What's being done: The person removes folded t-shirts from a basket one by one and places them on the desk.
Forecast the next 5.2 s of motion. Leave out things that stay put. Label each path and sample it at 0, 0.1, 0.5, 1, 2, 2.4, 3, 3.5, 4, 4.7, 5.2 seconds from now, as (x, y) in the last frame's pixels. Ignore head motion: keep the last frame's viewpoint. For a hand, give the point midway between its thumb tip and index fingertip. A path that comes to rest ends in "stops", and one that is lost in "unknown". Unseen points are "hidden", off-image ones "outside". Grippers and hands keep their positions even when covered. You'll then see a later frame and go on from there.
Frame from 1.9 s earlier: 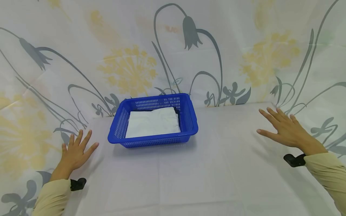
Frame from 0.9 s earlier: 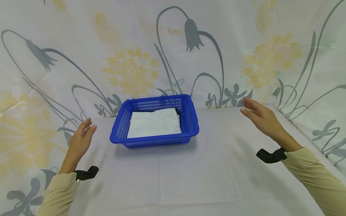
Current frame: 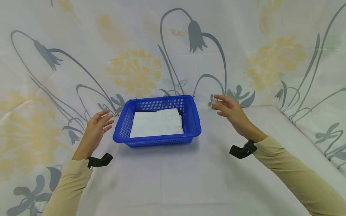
left hand: (113, 113) (116, 112) (122, 111) (129, 112) (139, 117) (140, 118) (140, 120) (141, 122) (141, 125) (144, 124) (144, 123)
right hand: (214, 100) (211, 101) (200, 102) (191, 105) (178, 115) (176, 117) (177, 119) (177, 121) (176, 120) (173, 121) (174, 121)

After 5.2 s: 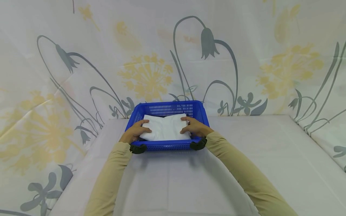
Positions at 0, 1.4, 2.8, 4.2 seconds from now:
folded white t-shirt: (165, 128) (167, 122) (177, 115) (206, 110)
left hand: (153, 126) (153, 119) (159, 112) (183, 107)
right hand: (182, 126) (185, 116) (200, 109) (231, 104)

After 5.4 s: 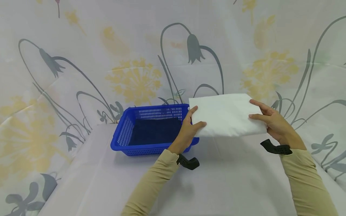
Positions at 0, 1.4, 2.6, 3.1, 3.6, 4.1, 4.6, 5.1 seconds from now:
folded white t-shirt: (226, 115) (236, 125) (238, 135) stops
left hand: (203, 114) (217, 123) (221, 133) (220, 135) stops
right hand: (249, 108) (256, 119) (256, 126) (255, 129) (255, 133) (255, 131) (256, 132) (258, 130)

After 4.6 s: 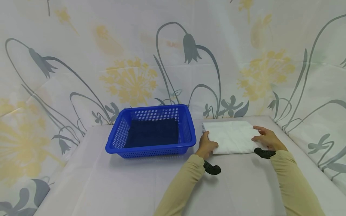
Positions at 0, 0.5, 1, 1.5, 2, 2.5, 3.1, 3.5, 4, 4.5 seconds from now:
left hand: (215, 138) (215, 137) (217, 135) (221, 133) (222, 133) (221, 134) (215, 131) (208, 130) (196, 127) (181, 125)
right hand: (253, 132) (255, 130) (257, 127) (255, 122) (252, 117) (249, 114) (241, 112) (232, 114) (218, 115) (203, 117)

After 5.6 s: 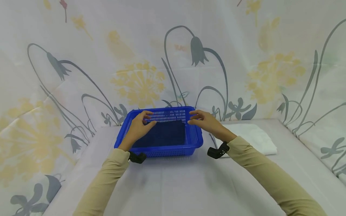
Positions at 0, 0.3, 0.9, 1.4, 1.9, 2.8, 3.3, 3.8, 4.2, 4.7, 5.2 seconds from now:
left hand: (157, 117) (151, 114) (145, 113) (144, 116) (144, 121) (146, 125) (147, 126) (147, 127) (149, 128) (145, 127) (145, 122)
right hand: (190, 118) (189, 115) (182, 115) (180, 116) (178, 122) (178, 125) (177, 125) (176, 125) (174, 125) (174, 125) (176, 121)

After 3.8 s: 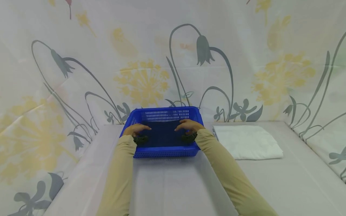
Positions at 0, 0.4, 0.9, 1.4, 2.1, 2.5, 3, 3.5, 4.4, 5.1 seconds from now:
folded navy blue t-shirt: (164, 134) (164, 134) (163, 134) (164, 132) (163, 128) (164, 126) (168, 123) (171, 122) (188, 125) (213, 137)
left hand: (150, 127) (152, 127) (148, 126) (148, 122) (149, 117) (148, 114) (150, 112) (152, 111) (164, 116) (186, 124)
right hand: (179, 125) (178, 125) (178, 125) (179, 121) (180, 116) (181, 113) (187, 110) (192, 109) (210, 111) (237, 122)

